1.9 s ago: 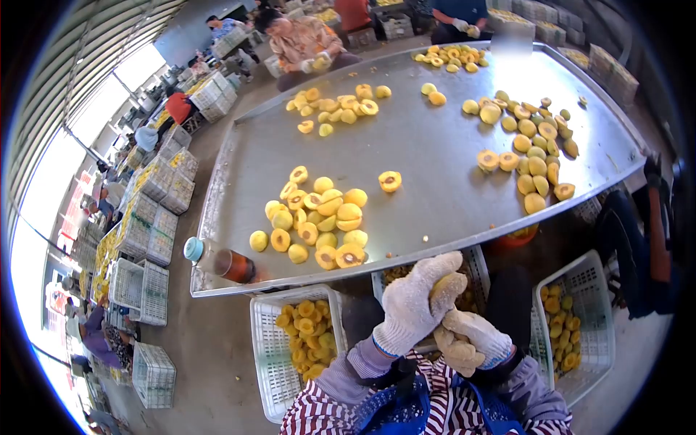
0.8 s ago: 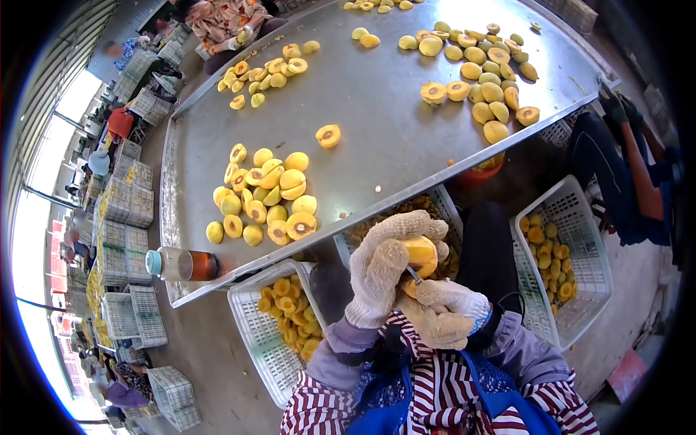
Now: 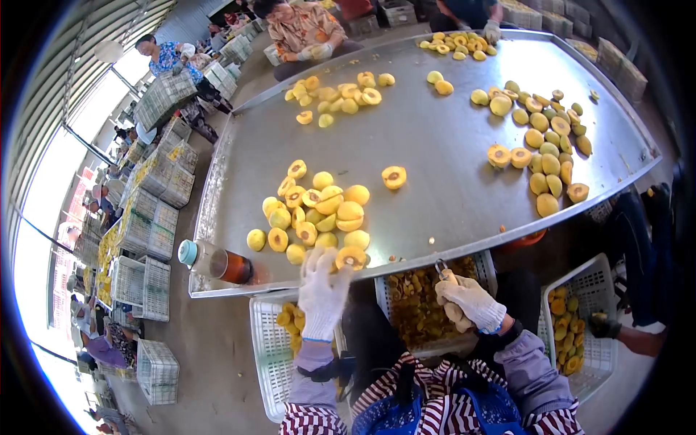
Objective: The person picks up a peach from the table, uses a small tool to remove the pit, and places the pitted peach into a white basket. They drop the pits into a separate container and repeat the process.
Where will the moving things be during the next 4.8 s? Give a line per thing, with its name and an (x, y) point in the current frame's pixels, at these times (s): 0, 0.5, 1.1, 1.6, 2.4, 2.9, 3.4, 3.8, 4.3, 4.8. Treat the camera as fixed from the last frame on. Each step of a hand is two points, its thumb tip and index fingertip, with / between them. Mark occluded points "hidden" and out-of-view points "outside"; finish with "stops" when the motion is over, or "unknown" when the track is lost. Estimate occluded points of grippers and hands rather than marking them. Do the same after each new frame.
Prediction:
pitting tool with metal loop: (446, 275) (462, 233) (462, 232) (459, 242) (458, 310) (431, 329) (405, 346) (384, 357) (401, 360) (409, 351)
yellow peach half: (394, 177) (377, 190) (360, 204) (390, 193) stops
yellow peach half: hidden hidden hidden (368, 240) (410, 361) (377, 376) (333, 377) (314, 375) (372, 359) (395, 347)
peach pit with yellow flesh: hidden hidden hidden hidden hidden hidden hidden hidden (371, 360) (395, 349)
left hand: (348, 271)/(333, 254) (410, 181)/(406, 164) (370, 205)/(360, 192) (389, 252)/(385, 222) (408, 366)/(417, 329) (380, 379)/(377, 356) (331, 376)/(331, 359) (305, 374)/(310, 349) (337, 350)/(367, 319) (374, 339)/(393, 309)
right hand: (439, 285)/(444, 296) (457, 242)/(459, 253) (457, 240)/(458, 255) (454, 253)/(456, 261) (450, 326)/(446, 324) (396, 346)/(396, 334) (357, 350)/(359, 344) (377, 365)/(379, 365) (386, 378)/(404, 364) (392, 370)/(398, 352)

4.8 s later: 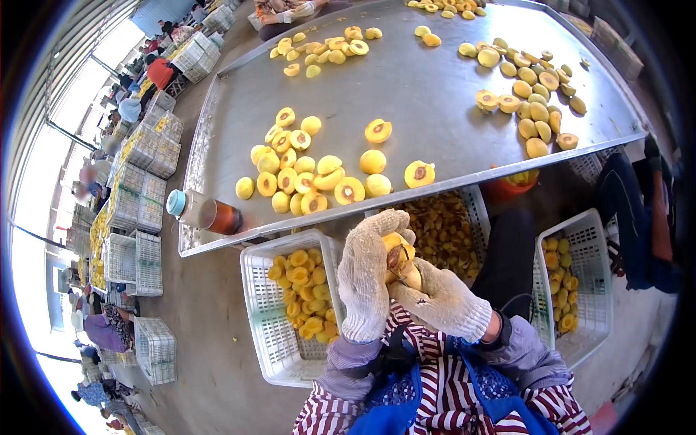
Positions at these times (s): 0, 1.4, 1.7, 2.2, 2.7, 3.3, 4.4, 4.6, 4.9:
pitting tool with metal loop: (409, 272) (414, 261) (415, 269) (430, 279) (429, 268) (440, 232) (461, 243) (467, 244) (463, 248)
yellow peach half: (396, 256) (397, 246) (402, 241) (439, 258) (396, 240) hidden hidden hidden hidden
yellow peach half: (373, 162) (373, 162) (373, 162) (373, 162) (373, 162) (378, 156) (444, 212) hidden hidden
peach pit with yellow flesh: (396, 259) (396, 248) (404, 247) (416, 246) (428, 245) hidden hidden hidden hidden
left hand: (373, 242)/(390, 217) (370, 233)/(391, 205) (391, 242)/(393, 215) (432, 249)/(450, 232) (367, 205)/(400, 206) (389, 158)/(378, 144) (456, 213)/(446, 177) (465, 215)/(462, 186) (470, 223)/(467, 191)
right hand: (392, 292)/(397, 276) (394, 280)/(410, 267) (395, 289)/(397, 289) (433, 299)/(416, 313) (427, 297)/(431, 314) (427, 253)/(431, 258) (440, 258)/(434, 259) (448, 255)/(442, 255) (455, 263)/(450, 263)

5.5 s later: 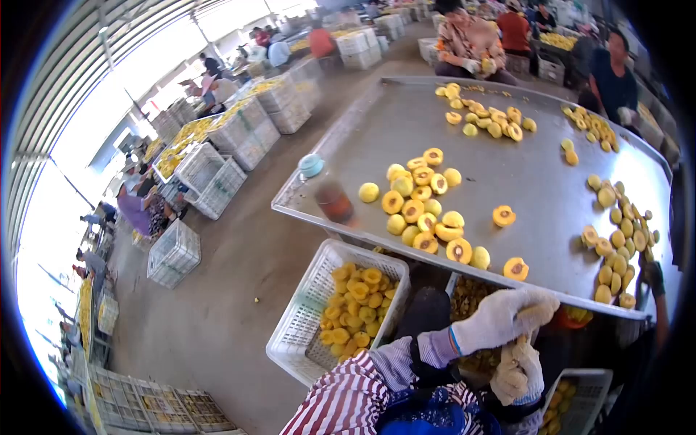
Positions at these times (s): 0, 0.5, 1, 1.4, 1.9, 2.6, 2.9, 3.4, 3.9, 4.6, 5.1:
pitting tool with metal loop: (526, 342) (520, 345) (523, 338) (528, 341) (532, 324) (526, 322) (525, 330) (527, 343) (515, 336) (512, 314) (516, 309)
yellow peach half: hidden (537, 329) (536, 324) (437, 275) hidden hidden hidden hidden hidden hidden hidden
yellow peach half: (515, 269) (515, 269) (515, 269) (515, 269) (525, 272) (533, 300) (543, 307) (556, 319) hidden hidden hidden
yellow peach half: (459, 251) (459, 251) (459, 251) (459, 251) (459, 251) (459, 251) (459, 251) (459, 251) (459, 251) (482, 250) (493, 299)
peach pit with yellow flesh: hidden hidden (535, 323) (514, 326) hidden hidden hidden hidden hidden hidden hidden
peach pit with yellow flesh: hidden hidden hidden hidden hidden (532, 302) (531, 306) (529, 314) (527, 321) hidden hidden
left hand: (545, 312)/(549, 300) (542, 327)/(550, 310) (548, 290)/(556, 305) (451, 263)/(444, 254) (528, 274)/(521, 257) (532, 276)/(538, 278) (546, 288)/(548, 287) (558, 314)/(562, 299) (434, 265)/(429, 251) (489, 254)/(481, 242) (503, 309)/(506, 293)
right hand: (519, 349)/(511, 364) (519, 354)/(511, 365) (519, 350)/(506, 359) (517, 352)/(515, 372) (523, 329)/(516, 332) (515, 324)/(516, 327) (515, 330)/(507, 337) (524, 352)/(509, 362) (504, 354)/(503, 364) (499, 326)/(496, 335) (502, 317)/(497, 325)

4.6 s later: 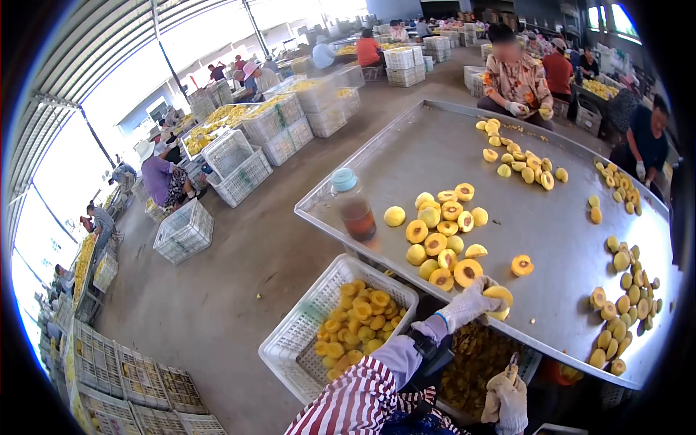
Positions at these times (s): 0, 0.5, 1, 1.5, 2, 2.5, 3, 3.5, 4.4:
pitting tool with metal loop: (512, 368) (517, 364) (537, 363) (541, 366) (504, 378) (493, 381) (502, 386) hidden hidden
yellow peach half: (497, 299) (498, 351) (509, 363) (513, 362) (495, 347) (503, 363) (520, 364) hidden hidden
peach pit with yellow flesh: hidden hidden hidden hidden (493, 348) (498, 367) hidden hidden hidden
left hand: (503, 304)/(498, 290) (506, 362)/(511, 346) (517, 370)/(512, 345) (518, 371)/(516, 347) (488, 330)/(504, 325) (497, 348)/(510, 338) (512, 366)/(522, 347) (527, 368)/(537, 348) (518, 366)/(525, 350)
right hand: (498, 377)/(492, 385) (503, 370)/(496, 376) (524, 360)/(534, 349) (522, 366)/(528, 361) (486, 384)/(490, 381) (479, 388)/(488, 389) (483, 396)/(480, 390) (490, 386)/(491, 376) (493, 393)/(486, 404)

